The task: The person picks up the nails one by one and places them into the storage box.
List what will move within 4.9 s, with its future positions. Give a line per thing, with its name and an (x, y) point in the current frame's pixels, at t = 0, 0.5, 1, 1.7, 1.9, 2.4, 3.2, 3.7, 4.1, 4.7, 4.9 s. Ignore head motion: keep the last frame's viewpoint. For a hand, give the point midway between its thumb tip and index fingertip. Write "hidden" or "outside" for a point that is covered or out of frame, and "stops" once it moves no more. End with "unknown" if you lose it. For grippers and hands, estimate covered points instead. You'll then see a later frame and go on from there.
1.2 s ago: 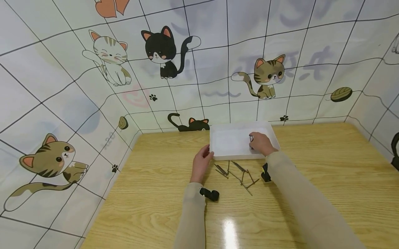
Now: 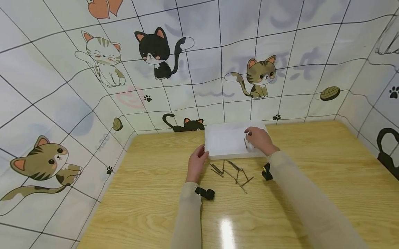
dark metal nail: (245, 175) (245, 175) (245, 175) (245, 175) (245, 175) (246, 174) (246, 171) (247, 170) (248, 168) (249, 166) (250, 164)
right hand: (248, 135) (251, 137) (249, 151) (247, 161) (247, 163) (244, 168) (249, 170) (250, 171) (251, 171) (252, 166) (252, 165)

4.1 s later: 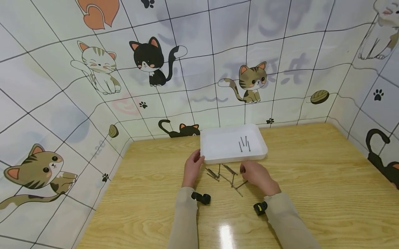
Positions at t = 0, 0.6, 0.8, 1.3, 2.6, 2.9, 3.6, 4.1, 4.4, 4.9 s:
dark metal nail: (243, 171) (244, 169) (244, 167) (244, 166) (244, 143) (242, 141) stops
right hand: (246, 174) (246, 169) (246, 168) (244, 163) (245, 143) (242, 140) (237, 136) (238, 138) stops

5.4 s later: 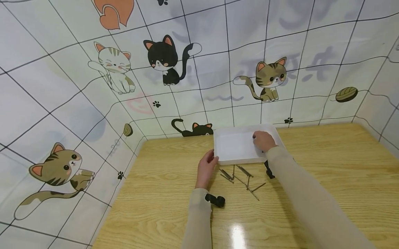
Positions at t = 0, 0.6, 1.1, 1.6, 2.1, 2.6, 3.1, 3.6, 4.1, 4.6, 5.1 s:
dark metal nail: (246, 172) (246, 172) (246, 172) (246, 172) (246, 172) (246, 172) (246, 172) (250, 172) (250, 171) (253, 170) (256, 170)
right hand: (257, 139) (257, 135) (254, 145) (250, 158) (250, 162) (252, 168) (249, 178) (251, 178) (251, 176) (256, 173) (260, 174)

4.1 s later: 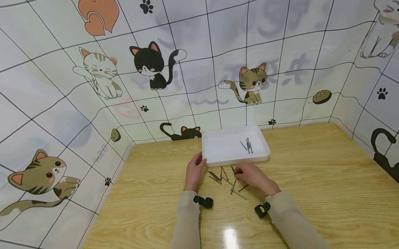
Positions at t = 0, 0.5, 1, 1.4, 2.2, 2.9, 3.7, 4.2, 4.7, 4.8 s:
dark metal nail: (236, 172) (240, 170) (242, 169) (243, 168) (240, 162) (241, 158) (247, 152) (253, 139) (244, 142) (244, 143)
right hand: (238, 175) (242, 173) (246, 174) (246, 173) (241, 161) (242, 159) (248, 152) (254, 138) (246, 142) (246, 143)

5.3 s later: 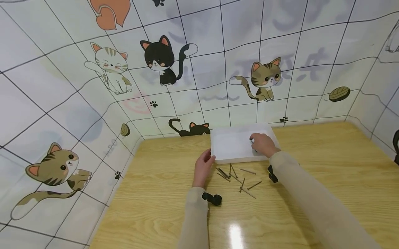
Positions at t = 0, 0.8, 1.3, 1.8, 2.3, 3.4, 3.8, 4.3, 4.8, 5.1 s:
right hand: (255, 142) (257, 140) (257, 140) (258, 140) (256, 139) (256, 150) (256, 153) (256, 158) (256, 160) (253, 166)

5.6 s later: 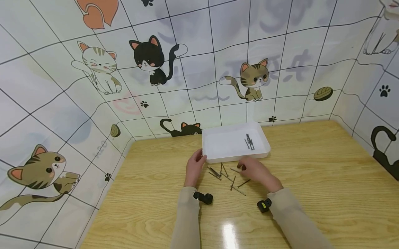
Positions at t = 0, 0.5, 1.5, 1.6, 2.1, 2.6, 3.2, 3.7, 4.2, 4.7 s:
dark metal nail: (237, 171) (239, 171) (244, 166) (244, 166) (242, 162) (241, 156) (244, 148) (255, 132) (246, 135) (243, 135)
right hand: (242, 169) (245, 172) (250, 170) (249, 170) (246, 166) (244, 160) (246, 149) (256, 132) (248, 134) (246, 134)

